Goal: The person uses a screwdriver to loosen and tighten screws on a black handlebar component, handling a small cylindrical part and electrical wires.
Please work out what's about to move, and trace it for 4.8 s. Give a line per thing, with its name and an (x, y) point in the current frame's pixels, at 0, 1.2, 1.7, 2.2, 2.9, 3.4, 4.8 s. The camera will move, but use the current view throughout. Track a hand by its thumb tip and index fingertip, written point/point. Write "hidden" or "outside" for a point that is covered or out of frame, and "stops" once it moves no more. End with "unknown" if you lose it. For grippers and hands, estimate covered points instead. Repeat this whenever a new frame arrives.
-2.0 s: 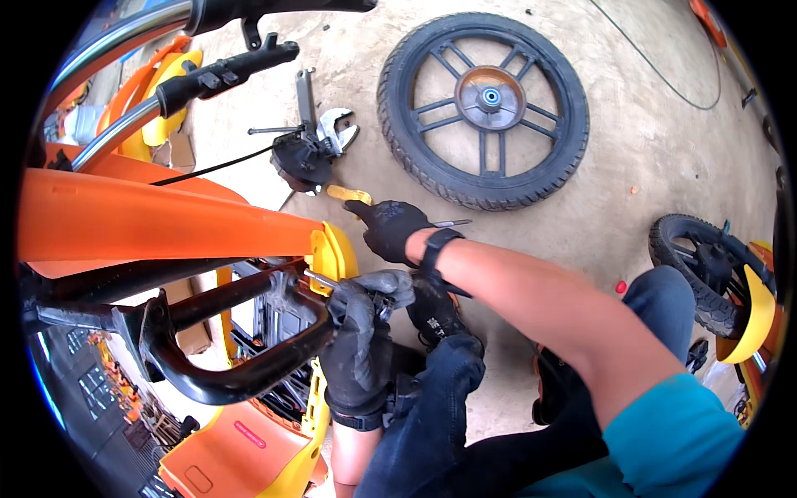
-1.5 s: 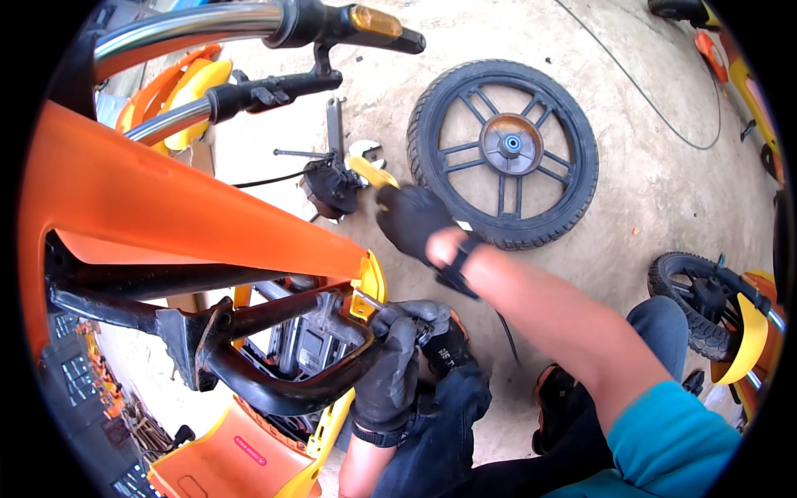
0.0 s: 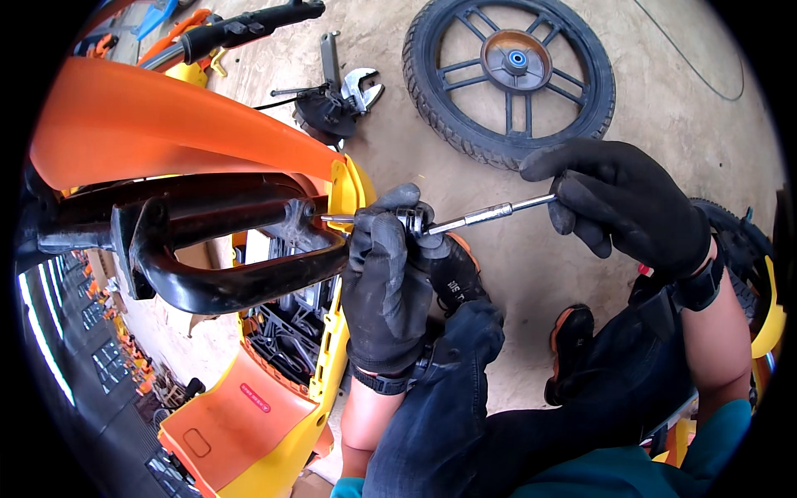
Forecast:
slim silver screwdriver: (491, 213) (485, 216) (503, 167) (427, 190) (456, 147) (474, 200) (466, 191)
black cylindrical lock part with metal pin: (389, 222) (380, 227) (375, 223) (376, 230) (390, 208) (409, 211) (412, 209)
left hand: (361, 222)/(403, 193) (348, 232)/(384, 194) (353, 234)/(389, 191) (351, 253)/(370, 190) (422, 252)/(408, 203) (401, 237)/(406, 204) (398, 231)/(409, 196)
right hand: (567, 184)/(534, 183) (579, 203)/(536, 204) (584, 190)/(533, 193) (423, 231)/(434, 265) (417, 220)/(418, 223) (443, 214)/(432, 224) (441, 224)/(431, 229)

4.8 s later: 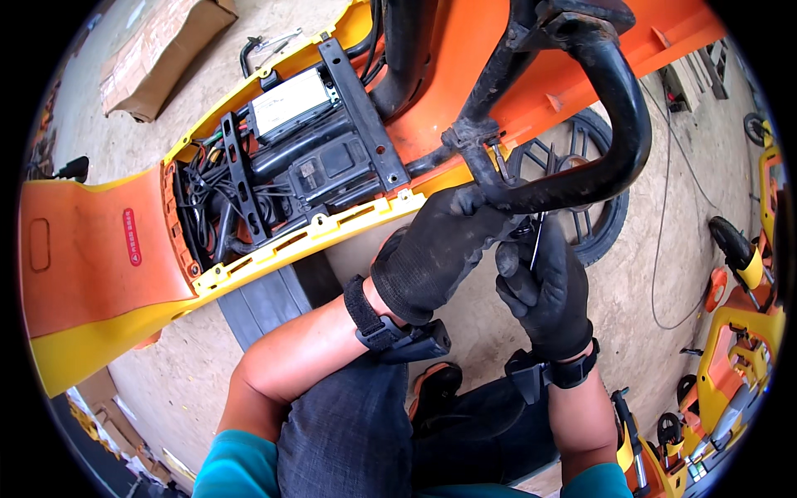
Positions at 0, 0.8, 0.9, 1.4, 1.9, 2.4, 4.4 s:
slim silver screwdriver: (539, 232) (555, 224) (555, 224) (545, 232) (540, 245) hidden hidden
left hand: (507, 217)/(524, 202) (510, 214)/(529, 199) (508, 214)/(526, 201) (512, 218)/(528, 196) (509, 219)/(527, 201) (515, 225)/(530, 195) (499, 236)/(513, 214)
right hand: (527, 238)/(510, 234) (533, 225)/(515, 228) (536, 227)/(512, 234) (534, 233)/(513, 235) (522, 248)/(526, 232) (527, 243)/(523, 231) (519, 257)/(524, 228)

